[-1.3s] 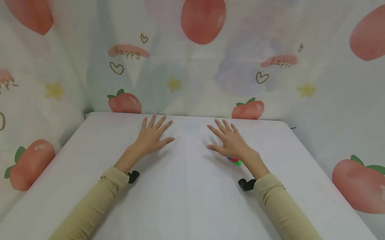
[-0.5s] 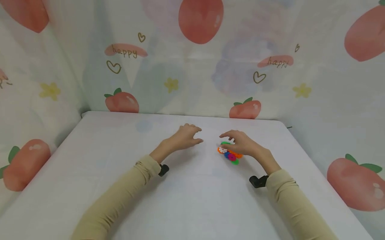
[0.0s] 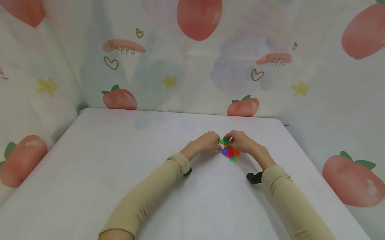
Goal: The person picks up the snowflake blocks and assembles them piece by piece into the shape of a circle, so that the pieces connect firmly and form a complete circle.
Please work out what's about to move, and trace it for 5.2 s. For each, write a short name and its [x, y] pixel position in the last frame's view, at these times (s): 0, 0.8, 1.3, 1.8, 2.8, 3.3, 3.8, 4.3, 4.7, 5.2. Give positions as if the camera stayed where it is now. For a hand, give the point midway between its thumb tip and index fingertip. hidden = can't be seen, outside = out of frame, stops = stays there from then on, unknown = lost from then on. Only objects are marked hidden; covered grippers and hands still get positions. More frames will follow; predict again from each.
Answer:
white snowflake block: [221, 146] [201, 140] [186, 130] [186, 132] [180, 140] stops
green snowflake block: [224, 141] [215, 135] [194, 131] [192, 131] [183, 134] [180, 133] [181, 134] stops
lime green snowflake block: hidden hidden hidden hidden hidden [222, 140] [222, 141] [219, 139] [201, 134] [188, 133]
left hand: [226, 147] [208, 141] [192, 131] [193, 131] [189, 135] stops
right hand: [232, 143] [221, 135] [201, 129] [199, 129] [201, 132] [225, 134] [229, 140] [227, 137] [210, 133] [198, 133]

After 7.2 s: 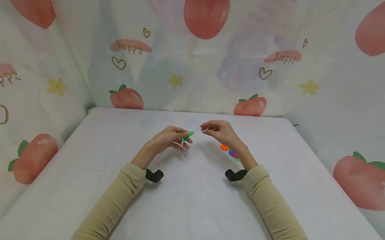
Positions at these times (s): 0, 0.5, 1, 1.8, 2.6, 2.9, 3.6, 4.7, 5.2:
white snowflake block: [183, 143] [182, 142] [182, 144] [184, 144] [185, 146] [185, 146] [186, 154] stops
green snowflake block: [186, 138] [184, 138] [184, 138] [184, 139] [187, 142] [187, 142] [185, 147] stops
lime green snowflake block: [190, 134] [189, 133] [189, 134] [189, 134] [192, 137] [191, 137] [189, 142] [186, 141] [186, 142]
orange snowflake block: [224, 147] [224, 147] [223, 143] [208, 132] [198, 134] [197, 135] [194, 137] [188, 136] [189, 137]
orange snowflake block: hidden hidden hidden [219, 142] hidden hidden hidden [210, 139] [196, 135]
right hand: [209, 130] [229, 138] [232, 145] [216, 132] [206, 132] [205, 133] [202, 133] [217, 138] [205, 135]

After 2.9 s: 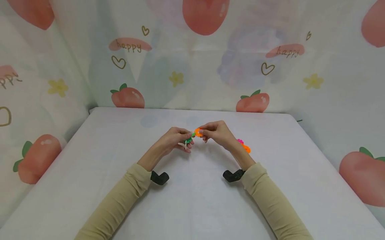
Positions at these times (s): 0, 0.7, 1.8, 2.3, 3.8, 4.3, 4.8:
white snowflake block: [186, 145] [188, 152] [187, 151] [188, 151] [192, 157] [190, 155] [188, 154]
green snowflake block: [188, 141] [186, 146] [184, 146] [185, 146] [187, 153] [185, 151] [185, 150]
lime green snowflake block: [192, 135] [190, 140] [187, 140] [187, 141] [187, 147] [185, 145] [185, 144]
orange snowflake block: [198, 133] [195, 136] [189, 134] [190, 135] [187, 141] [185, 139] [185, 138]
orange snowflake block: hidden hidden [211, 137] [197, 133] [191, 135] stops
green snowflake block: [231, 140] [231, 140] [231, 140] [231, 140] [231, 140] [231, 139] [222, 137]
right hand: [206, 131] [203, 131] [219, 135] [206, 133] [216, 130] [237, 138] [228, 135]

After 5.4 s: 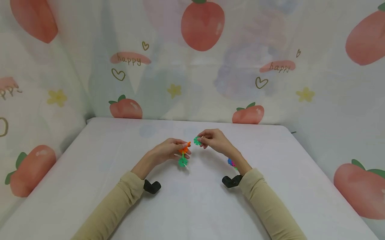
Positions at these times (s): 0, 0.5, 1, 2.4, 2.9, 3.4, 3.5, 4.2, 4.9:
white snowflake block: [185, 167] [183, 167] [188, 166] [185, 174] [185, 174] [185, 174] [185, 174] [187, 174] [191, 175]
green snowflake block: [183, 162] [181, 162] [184, 161] [180, 172] [180, 172] [180, 172] [179, 172] [181, 172] [185, 173]
lime green snowflake block: [183, 155] [182, 155] [185, 155] [177, 165] [177, 166] [177, 165] [176, 166] [178, 166] [181, 168]
orange snowflake block: [184, 149] [184, 151] [187, 150] [174, 159] [175, 160] [174, 159] [174, 159] [176, 159] [178, 162]
orange snowflake block: [188, 144] [188, 145] [190, 144] [177, 153] [177, 153] [177, 153] [177, 153] [178, 153] [179, 155]
green snowflake block: [197, 141] [193, 142] [195, 140] [180, 147] stops
pink snowflake block: [235, 162] [235, 162] [235, 162] [235, 162] [234, 158] [210, 150] [203, 148] [187, 145] [185, 145]
left hand: [195, 146] [196, 146] [198, 145] [186, 150] [186, 150] [186, 150] [185, 150] [186, 150] [189, 150]
right hand: [204, 140] [200, 141] [199, 138] [235, 155] [241, 160] [217, 149] [211, 147] [194, 145] [192, 146]

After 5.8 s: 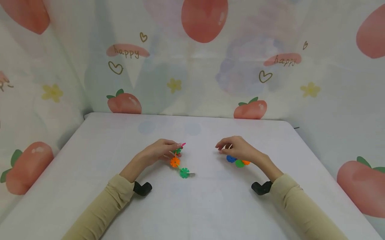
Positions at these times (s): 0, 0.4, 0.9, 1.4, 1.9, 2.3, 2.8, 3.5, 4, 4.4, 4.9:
white snowflake block: [191, 173] [190, 174] [190, 174] [191, 173] [193, 174] [192, 172] [189, 173] [199, 172] stops
green snowflake block: [184, 173] [184, 173] [184, 173] [185, 173] [186, 174] [185, 171] [183, 173] [193, 173] stops
lime green snowflake block: [179, 168] [179, 168] [179, 168] [180, 168] [180, 169] [180, 167] [178, 167] [187, 171] stops
orange snowflake block: [175, 163] [175, 162] [174, 162] [175, 162] [176, 164] [175, 161] [174, 161] [180, 169] stops
blue snowflake block: [230, 158] [231, 158] [222, 155] [195, 144] [187, 142] [186, 140] [186, 140] [179, 143] stops
right hand: [225, 150] [238, 157] [230, 153] [203, 143] [195, 141] [194, 139] [193, 139] [196, 139] [228, 134] [244, 142] [240, 146]

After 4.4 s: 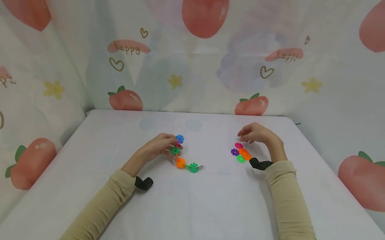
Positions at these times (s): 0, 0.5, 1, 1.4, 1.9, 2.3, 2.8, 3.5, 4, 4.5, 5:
white snowflake block: [199, 167] [200, 167] [200, 167] [199, 166] [199, 166] [201, 165] [205, 160] [201, 160] stops
pink snowflake block: [239, 145] [235, 142] [215, 135] [198, 135] [186, 135] [187, 135] [182, 139] stops
purple snowflake block: [235, 152] [235, 152] [235, 152] [235, 152] [235, 152] [235, 152] [235, 152] [235, 152] [235, 152] [233, 152] [218, 145]
right hand: [245, 138] [241, 142] [221, 134] [206, 135] [195, 137] [194, 137] [191, 138] [212, 139] [239, 148] [240, 151] [225, 143]

